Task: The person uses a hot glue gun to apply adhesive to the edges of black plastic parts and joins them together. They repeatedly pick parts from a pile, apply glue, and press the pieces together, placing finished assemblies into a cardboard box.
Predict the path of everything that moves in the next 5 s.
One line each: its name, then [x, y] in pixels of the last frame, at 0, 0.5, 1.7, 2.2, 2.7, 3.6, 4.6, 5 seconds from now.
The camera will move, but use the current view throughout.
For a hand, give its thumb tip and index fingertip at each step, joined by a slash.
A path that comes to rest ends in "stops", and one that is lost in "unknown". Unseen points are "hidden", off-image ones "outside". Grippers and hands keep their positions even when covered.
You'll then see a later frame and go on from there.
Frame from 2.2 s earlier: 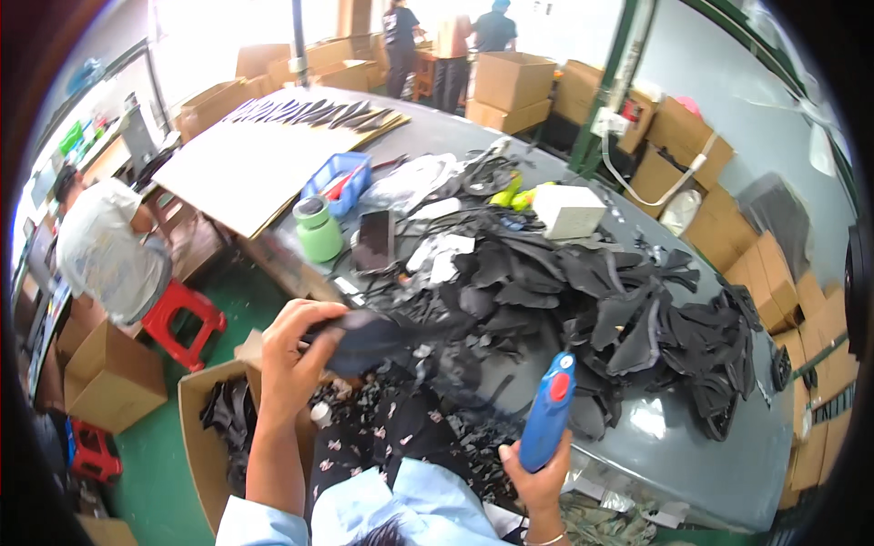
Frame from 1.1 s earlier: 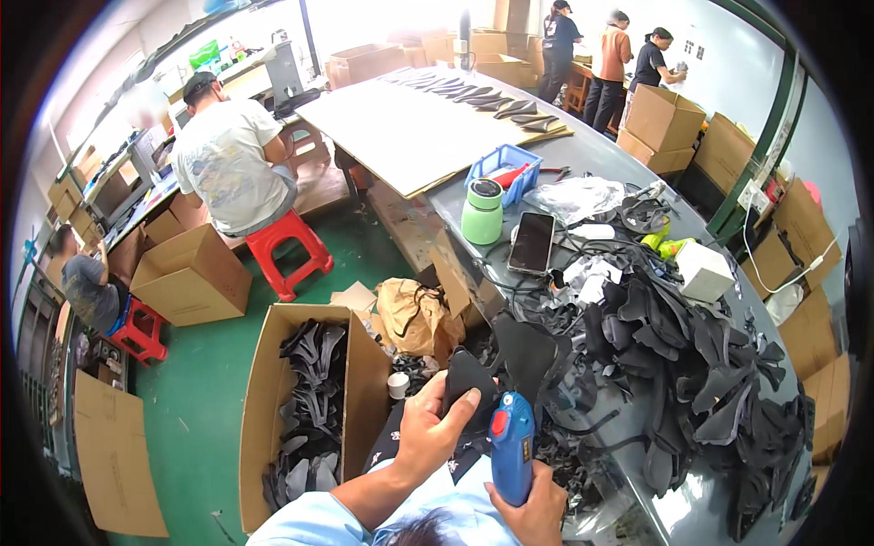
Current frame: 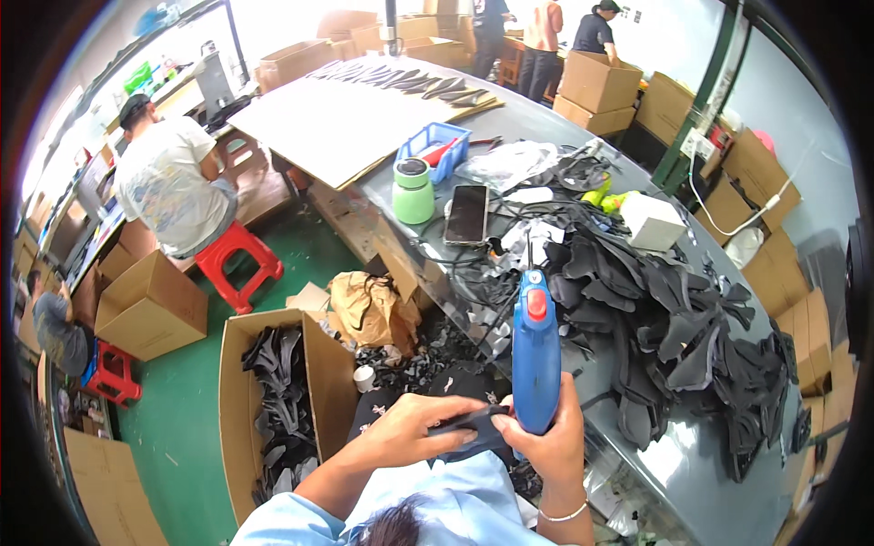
blue electric hand tool: [535, 352] [583, 336] [476, 421] [481, 426] [481, 430] [475, 427] [485, 434] [467, 425]
black V-shaped part: [474, 427] [475, 404] [350, 385] [321, 356] [326, 365] [329, 329] [390, 382] [395, 362]
left hand: [472, 431]/[481, 400] [494, 452]/[511, 449] [351, 386]/[394, 329] [360, 343]/[398, 324] [398, 371]/[400, 333] [423, 375]/[432, 344] [451, 414]/[453, 395] [410, 356]/[471, 324]
right hand: [498, 416]/[534, 384] [530, 400]/[560, 371] [459, 480]/[497, 433] [476, 473]/[507, 435] [479, 473]/[506, 438] [474, 472]/[502, 436] [460, 500]/[499, 446] [452, 486]/[482, 437]

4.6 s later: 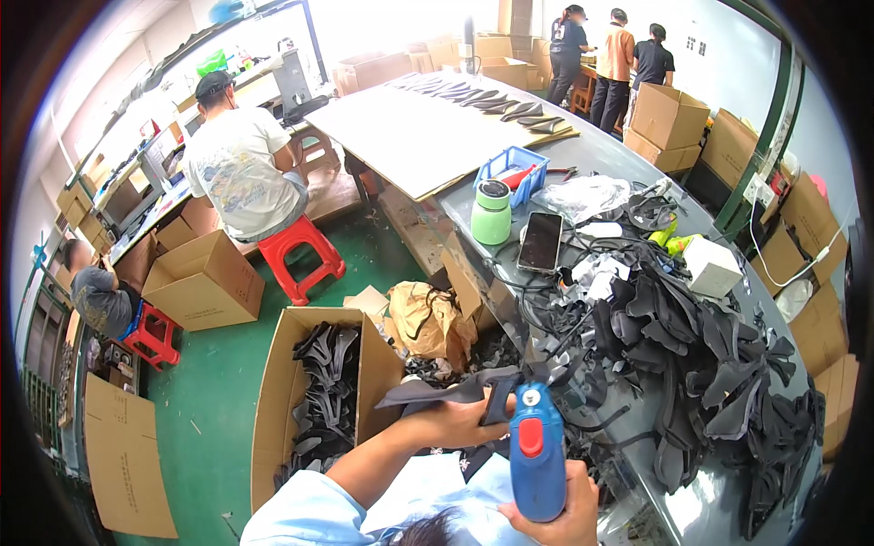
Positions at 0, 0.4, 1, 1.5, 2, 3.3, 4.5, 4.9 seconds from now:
blue electric hand tool: [537, 453] [521, 443] [528, 453] [537, 454] [521, 466] [520, 452] [514, 456] [522, 460]
black V-shaped part: [451, 393] [468, 374] [419, 400] [400, 368] [397, 328] [446, 362] [464, 392] [408, 463]
left hand: [503, 431]/[508, 414] [486, 370]/[541, 348] [484, 385]/[491, 353] [496, 402]/[511, 386] [477, 410]/[486, 390] [460, 351]/[457, 316] [487, 408]/[500, 386] [479, 449]/[500, 421]
right hand: [500, 513]/[547, 466] [493, 499]/[533, 456] [509, 504]/[550, 463] [518, 507]/[555, 463] [521, 509]/[548, 477] [512, 495]/[542, 462] [510, 496]/[539, 466] [514, 502]/[549, 469]

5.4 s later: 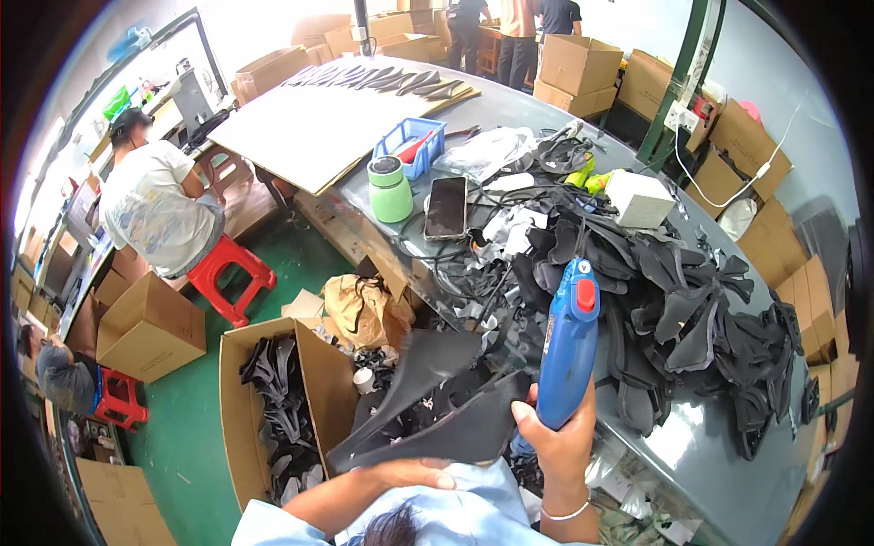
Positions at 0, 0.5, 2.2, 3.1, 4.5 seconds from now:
blue electric hand tool: [568, 344] [484, 419] [492, 418] [544, 425] [586, 361]
black V-shaped part: [444, 416] [337, 355] [259, 449] hidden hidden
black V-shaped part: hidden hidden hidden [603, 248] [489, 422]
left hand: [443, 460]/[485, 415] [351, 382]/[366, 358] [278, 438]/[282, 437] [591, 234]/[589, 235] [465, 409]/[459, 357]
right hand: [515, 407]/[548, 379] [469, 472]/[502, 432] [484, 465]/[506, 429] [516, 461]/[552, 437] [544, 415]/[572, 391]

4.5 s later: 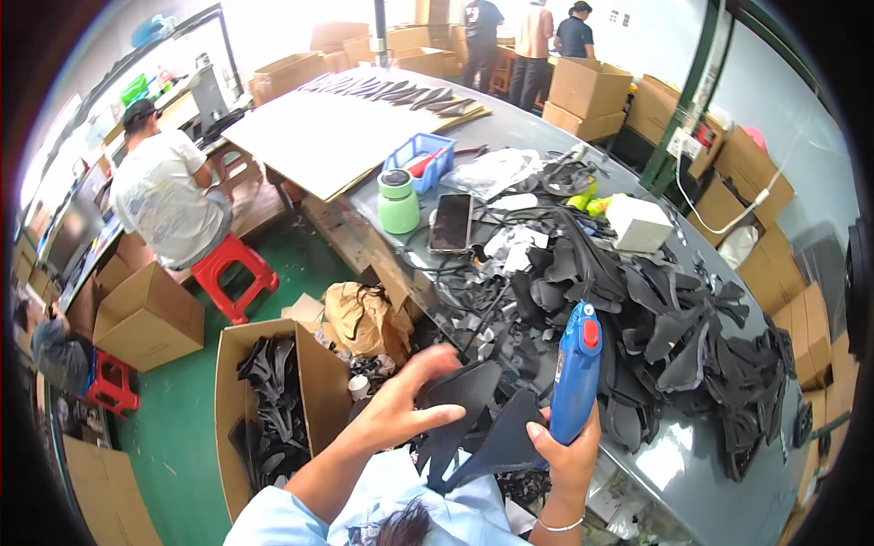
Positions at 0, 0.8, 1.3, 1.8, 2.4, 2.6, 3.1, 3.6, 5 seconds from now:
blue electric hand tool: [576, 373] [449, 434] [450, 436] [533, 360] [562, 356] [567, 355] [572, 366] [465, 419] [455, 438]
black V-shaped part: [481, 430] [423, 348] [440, 354] [461, 433] [421, 432] [400, 422] [400, 438] [349, 397] [311, 374]
left hand: [459, 412]/[456, 362] [391, 384]/[376, 353] [407, 398]/[392, 368] [448, 440]/[452, 408] [431, 434]/[469, 393] [415, 417]/[454, 389] [438, 434]/[462, 396] [346, 392]/[378, 346] [374, 375]/[382, 346]
right hand: [534, 422]/[562, 401] [437, 477]/[468, 445] [434, 483]/[467, 449] [483, 425]/[520, 392] [504, 424]/[532, 389] [505, 419]/[536, 383] [497, 411]/[546, 395] [445, 468]/[484, 431] [455, 476]/[481, 446]

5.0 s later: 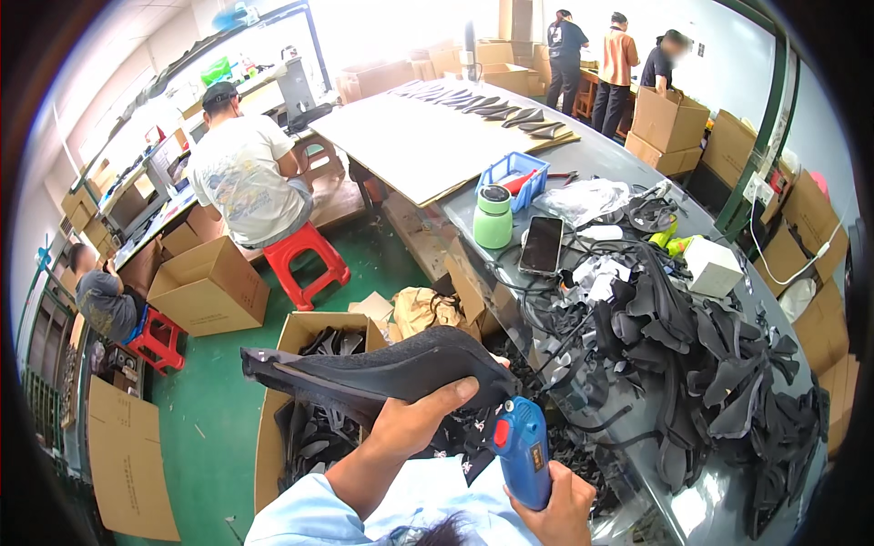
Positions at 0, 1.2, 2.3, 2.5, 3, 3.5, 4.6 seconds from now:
blue electric hand tool: [523, 453] [516, 456] [549, 449] [524, 436] [519, 449] [517, 453] [508, 466]
black V-shaped part: [389, 371] [390, 361] [461, 390] [447, 384] [393, 403] [389, 408] [380, 359]
left hand: [471, 382]/[480, 355] [476, 402]/[489, 371] [493, 449]/[502, 427] [485, 454]/[518, 406] [452, 374]/[456, 335] [468, 402]/[483, 370] [473, 419]/[496, 398]
right hand: [514, 491]/[547, 465] [503, 499]/[540, 464] [510, 498]/[557, 457] [495, 489]/[537, 449] [497, 501]/[538, 461] [501, 504]/[538, 463] [510, 510]/[538, 473]

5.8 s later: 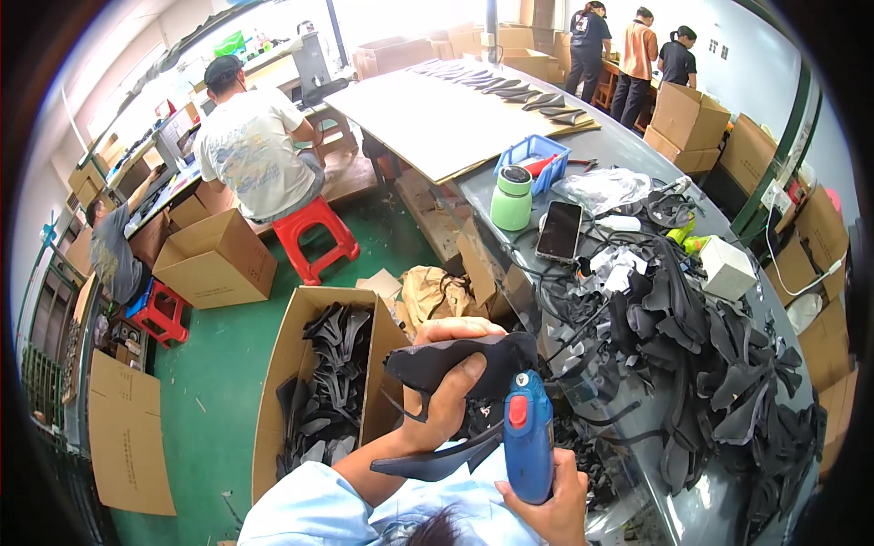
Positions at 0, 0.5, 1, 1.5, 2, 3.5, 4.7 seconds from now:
blue electric hand tool: [527, 437] [531, 437] [529, 440] [649, 383] [554, 437] [546, 440] [597, 467]
black V-shaped part: [457, 369] [471, 363] [426, 444] [523, 424] [445, 343] [375, 337] hidden
left hand: [476, 361]/[476, 332] [499, 374]/[510, 343] [487, 422]/[509, 390] [520, 466]/[544, 435] [456, 377]/[473, 346] [370, 343]/[371, 339] [682, 313]/[677, 311]
right hand: [499, 488]/[539, 453] [520, 478]/[555, 450] [514, 483]/[554, 452] [590, 427]/[623, 412] [523, 480]/[565, 453] [527, 481]/[560, 452] [556, 490]/[596, 476]

